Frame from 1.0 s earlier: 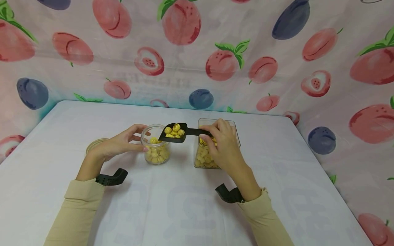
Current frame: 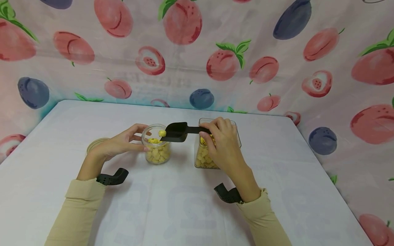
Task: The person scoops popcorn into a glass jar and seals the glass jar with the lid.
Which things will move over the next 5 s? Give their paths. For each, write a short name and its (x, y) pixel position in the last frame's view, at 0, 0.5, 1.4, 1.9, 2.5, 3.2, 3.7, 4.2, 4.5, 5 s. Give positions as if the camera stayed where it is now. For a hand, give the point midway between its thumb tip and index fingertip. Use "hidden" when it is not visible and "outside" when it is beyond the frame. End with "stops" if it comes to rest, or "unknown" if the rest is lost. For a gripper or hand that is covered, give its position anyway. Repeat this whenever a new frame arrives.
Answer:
black plastic scoop: (183, 131) (185, 131) (191, 127) (201, 122) (212, 120) (229, 117) (234, 121) (238, 123) (239, 125) (240, 126)
left hand: (151, 139) (151, 139) (152, 139) (152, 139) (150, 132) (167, 125) (190, 136) (199, 138) (201, 139) (202, 141)
right hand: (200, 130) (202, 131) (211, 130) (222, 126) (234, 123) (250, 123) (255, 124) (256, 126) (256, 125) (252, 121)

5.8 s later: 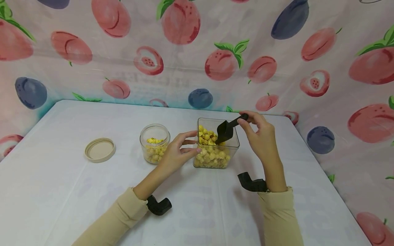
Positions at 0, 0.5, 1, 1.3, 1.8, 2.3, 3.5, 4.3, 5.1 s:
black plastic scoop: (229, 128) (227, 129) (226, 132) (226, 132) (223, 134) (223, 134) (219, 139) (220, 140) (226, 137)
right hand: (240, 117) (239, 117) (240, 121) (242, 121) (236, 124) (237, 126) (233, 135) (229, 140) (239, 137)

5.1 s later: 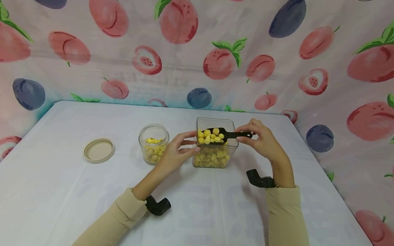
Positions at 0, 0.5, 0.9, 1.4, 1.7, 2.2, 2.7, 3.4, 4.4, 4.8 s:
black plastic scoop: (224, 135) (223, 137) (226, 133) (228, 135) (224, 136) (228, 134) (229, 136) (227, 134) (223, 128) (222, 125)
right hand: (237, 136) (237, 137) (239, 134) (242, 135) (238, 136) (240, 135) (241, 136) (239, 135) (237, 130) (236, 128)

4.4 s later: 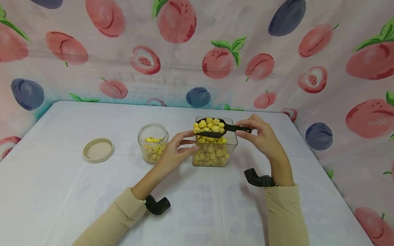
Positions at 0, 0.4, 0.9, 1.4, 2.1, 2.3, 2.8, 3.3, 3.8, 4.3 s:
black plastic scoop: (223, 128) (221, 125) (220, 125) (218, 125) (213, 125) (212, 125) (202, 127) (191, 130) (185, 135) (183, 137)
left hand: (197, 139) (196, 138) (181, 128) (160, 120) (144, 130) (146, 135) (148, 139) stops
right hand: (237, 129) (236, 128) (235, 127) (234, 128) (229, 128) (228, 128) (218, 130) (206, 132) (199, 137) (196, 139)

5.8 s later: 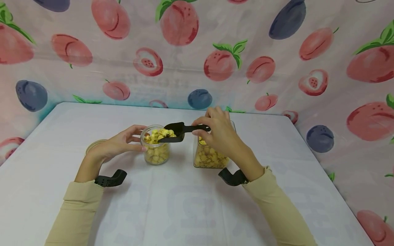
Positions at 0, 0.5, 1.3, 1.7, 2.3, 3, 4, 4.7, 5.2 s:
black plastic scoop: (182, 131) (180, 130) (181, 129) (183, 127) (191, 127) (206, 123) (225, 125) (232, 134) (225, 136)
left hand: (149, 139) (149, 139) (148, 136) (148, 136) (149, 138) (149, 139) (169, 125) (195, 142) (200, 143)
right hand: (193, 130) (193, 129) (195, 128) (197, 128) (206, 129) (223, 125) (241, 126) (243, 123) (236, 122)

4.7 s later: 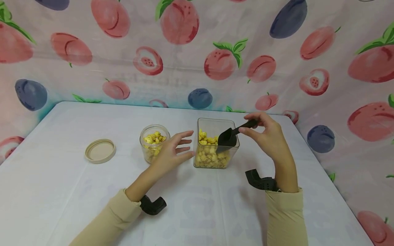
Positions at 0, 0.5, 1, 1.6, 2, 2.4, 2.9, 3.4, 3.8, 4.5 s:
black plastic scoop: (233, 134) (225, 136) (230, 132) (230, 134) (230, 135) (229, 136) (227, 137) (221, 140) (225, 141) (215, 144)
left hand: (195, 142) (200, 143) (200, 143) (200, 143) (200, 143) (200, 142) (199, 142) (200, 143) stops
right hand: (243, 124) (237, 122) (240, 115) (234, 120) (234, 121) (236, 122) (237, 123) (234, 127) (240, 132) (229, 139)

